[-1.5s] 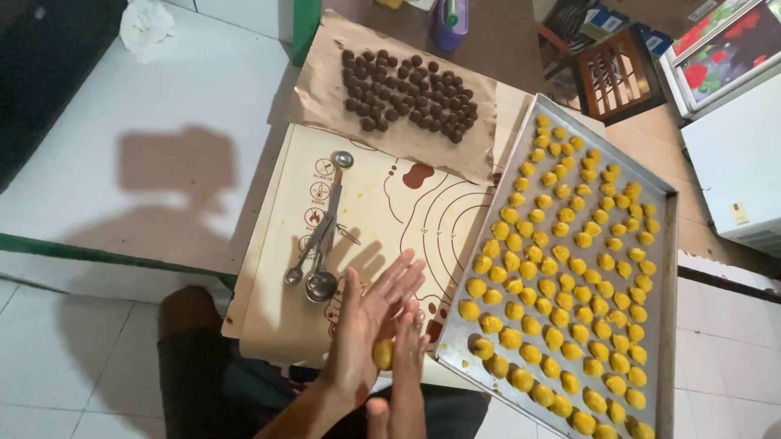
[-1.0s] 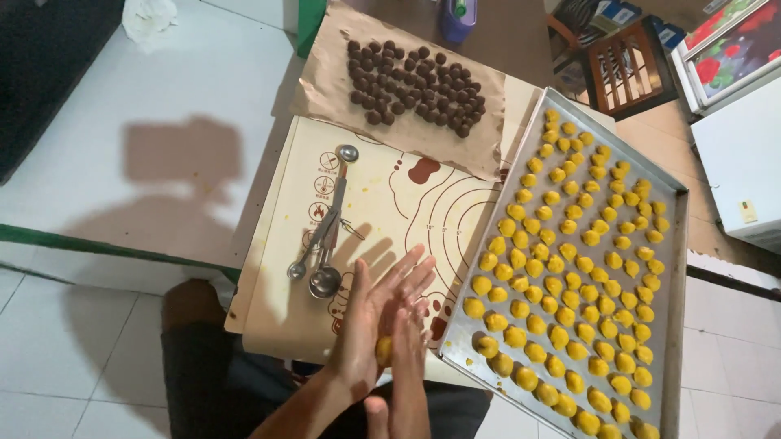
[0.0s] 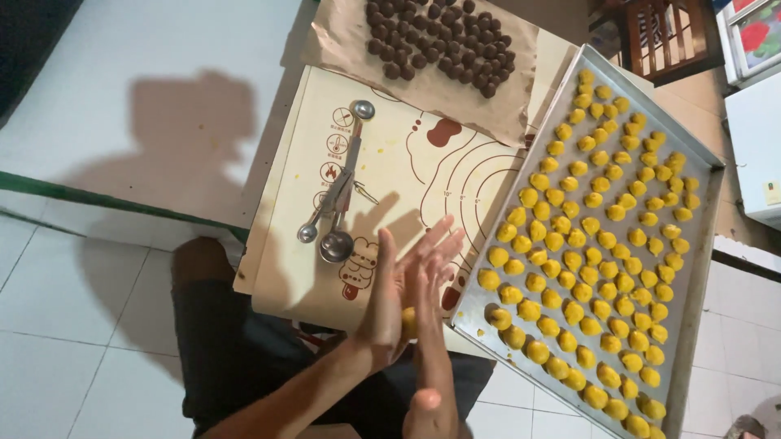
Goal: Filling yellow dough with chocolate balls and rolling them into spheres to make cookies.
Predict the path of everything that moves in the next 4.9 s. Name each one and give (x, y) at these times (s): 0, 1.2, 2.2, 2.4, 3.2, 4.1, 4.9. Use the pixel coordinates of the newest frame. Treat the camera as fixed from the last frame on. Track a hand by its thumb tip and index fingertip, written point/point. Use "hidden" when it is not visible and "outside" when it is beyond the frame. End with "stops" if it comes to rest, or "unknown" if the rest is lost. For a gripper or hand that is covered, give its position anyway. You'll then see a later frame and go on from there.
yellow dough ball: (409, 322) (415, 328) (443, 344) (420, 331) (409, 346) (424, 327) (453, 365)
left hand: (380, 237)/(454, 216) (387, 256)/(464, 239) (391, 264)/(459, 237) (396, 267)/(463, 239) (389, 252)/(466, 238) (368, 264)/(430, 223) (439, 363)/(447, 367)
right hand: (437, 395)/(415, 275) (433, 382)/(420, 274) (464, 341)/(478, 260) (434, 359)/(425, 267) (408, 395)/(415, 299) (414, 337)/(428, 277) (439, 390)/(449, 281)

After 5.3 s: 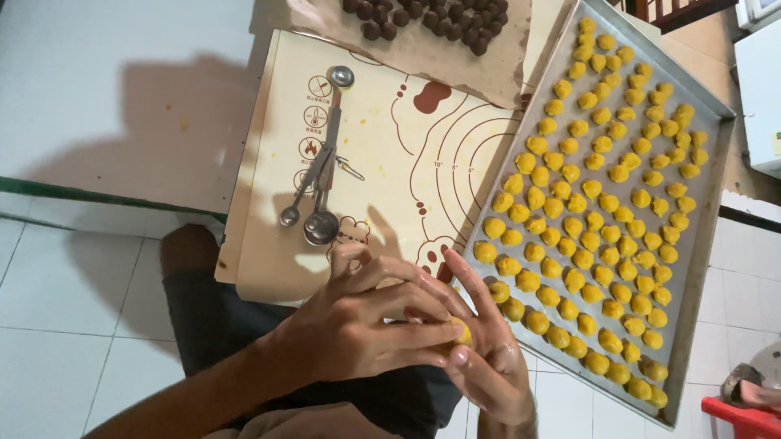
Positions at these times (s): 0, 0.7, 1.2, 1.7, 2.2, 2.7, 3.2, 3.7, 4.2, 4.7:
yellow dough ball: (458, 332) (448, 329) (454, 328) (451, 323) (454, 313) (436, 311) (493, 314) (500, 307) (519, 312) (531, 338)
left hand: (445, 365)/(456, 336) (448, 355)/(449, 306) (446, 350)/(451, 325) (446, 337)/(453, 305) (457, 334)/(461, 283) (443, 330)/(455, 295) (474, 230)/(478, 217) (467, 228)/(467, 217) (504, 252)/(507, 242) (499, 259)/(506, 251)
right hand: (448, 353)/(451, 255) (458, 327)/(448, 258) (459, 336)/(458, 260) (460, 314)/(453, 263) (482, 303)/(462, 258) (462, 295)/(433, 284) (514, 300)/(479, 289) (517, 293)/(490, 288) (535, 299)/(510, 288) (548, 329)/(520, 318)

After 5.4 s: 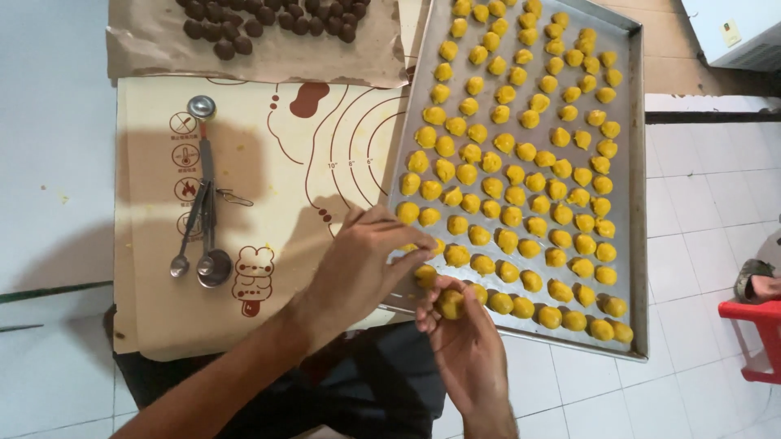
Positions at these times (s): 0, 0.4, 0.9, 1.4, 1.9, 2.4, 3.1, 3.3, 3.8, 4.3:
yellow dough ball: (450, 304) (417, 303) (385, 301) (365, 312) (360, 313) (346, 318) (344, 305) (348, 300) (332, 316) hidden
left hand: (426, 259)/(429, 248) (401, 305)/(418, 273) (377, 314)/(389, 283) (365, 334)/(353, 277) (350, 324)/(350, 301) (347, 339)/(349, 302) (353, 318)/(349, 265) (364, 317)/(357, 267) (290, 286)/(331, 230) (256, 319)/(309, 233)
right hand: (472, 288)/(438, 283) (440, 280)/(402, 271) (396, 295)/(373, 273) (380, 303)/(351, 278) (375, 291)/(346, 274) (352, 307)/(331, 276) (364, 288)/(347, 263) (363, 293)/(345, 262) (338, 299)/(323, 267) (306, 315)/(299, 259)

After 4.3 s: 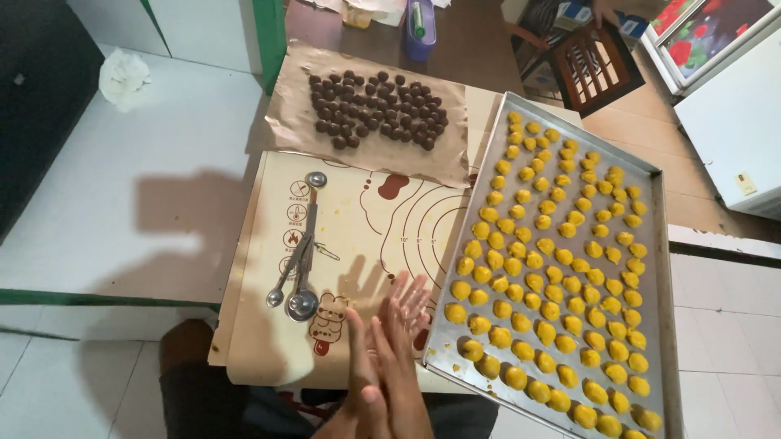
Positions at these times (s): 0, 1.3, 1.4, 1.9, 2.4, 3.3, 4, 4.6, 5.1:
yellow dough ball: hidden (372, 373) (386, 368) (374, 375) (365, 384) (365, 377) (375, 378) (381, 380) (371, 390)
left hand: (355, 342)/(398, 283) (331, 292)/(398, 258) (340, 300)/(409, 269) (329, 299)/(399, 268) (325, 297)/(398, 264) (332, 299)/(398, 263) (333, 309)/(405, 274) (344, 313)/(415, 278) (334, 304)/(410, 274)
right hand: (388, 349)/(382, 304) (375, 411)/(382, 333) (389, 397)/(395, 326) (380, 409)/(390, 333) (360, 410)/(359, 344) (364, 410)/(368, 330) (382, 406)/(394, 330) (384, 421)/(396, 339) (370, 420)/(378, 338)

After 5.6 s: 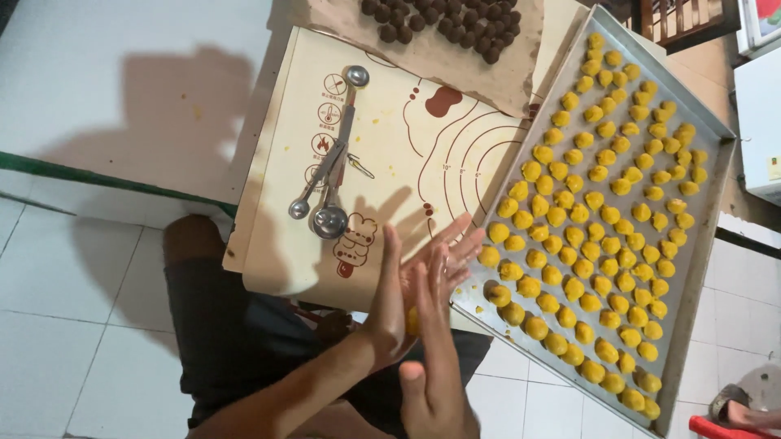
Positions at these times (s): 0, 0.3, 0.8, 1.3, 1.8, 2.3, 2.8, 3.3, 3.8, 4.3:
yellow dough ball: (414, 321) (437, 323) (423, 318) (421, 310) (438, 280) (459, 297) (453, 307) (456, 302) (461, 299) (480, 299)
left hand: (385, 235)/(468, 223) (408, 258)/(484, 233) (387, 231)/(468, 212) (382, 234)/(468, 209) (389, 225)/(425, 219) (451, 317)/(473, 281) (448, 323)/(467, 294) (448, 318)/(470, 286) (457, 318)/(465, 287) (477, 320)/(475, 286)
right hand: (415, 356)/(418, 267) (445, 336)/(461, 261) (434, 356)/(445, 272) (413, 326)/(417, 258) (444, 278)/(430, 242) (482, 279)/(443, 258) (470, 306)/(438, 279) (472, 303)/(448, 284) (481, 298)/(455, 277) (496, 301)/(474, 258)

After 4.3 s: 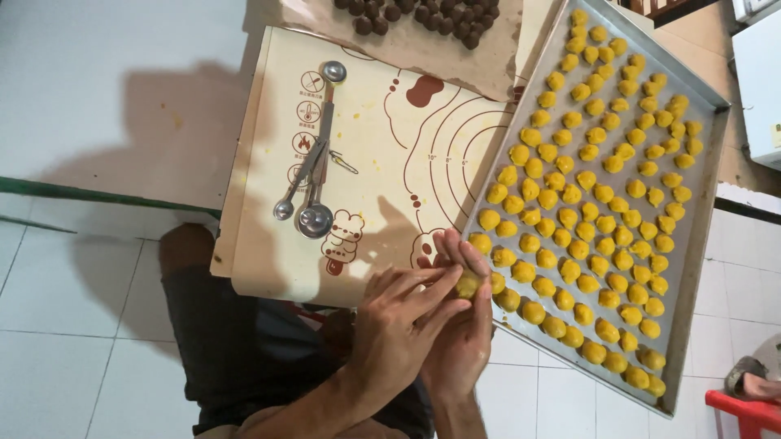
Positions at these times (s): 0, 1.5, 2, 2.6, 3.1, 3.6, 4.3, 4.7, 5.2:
yellow dough ball: (466, 284) (453, 285) (446, 289) (433, 298) (437, 298) (442, 304) (435, 301) (434, 300) (442, 296)
left hand: (465, 306)/(461, 271) (448, 303)/(462, 295) (438, 298)/(455, 302) (432, 315)/(450, 311) (429, 319)/(439, 295) (428, 318)/(437, 308) (434, 326)/(442, 308) (439, 316)/(442, 295) (446, 312)/(454, 280)
right hand: (483, 285)/(458, 243) (465, 281)/(428, 259) (465, 281)/(430, 273) (462, 284)/(415, 288) (456, 304)/(414, 261) (449, 306)/(415, 266) (443, 305)/(415, 269) (451, 296)/(419, 265) (465, 288)/(434, 265)

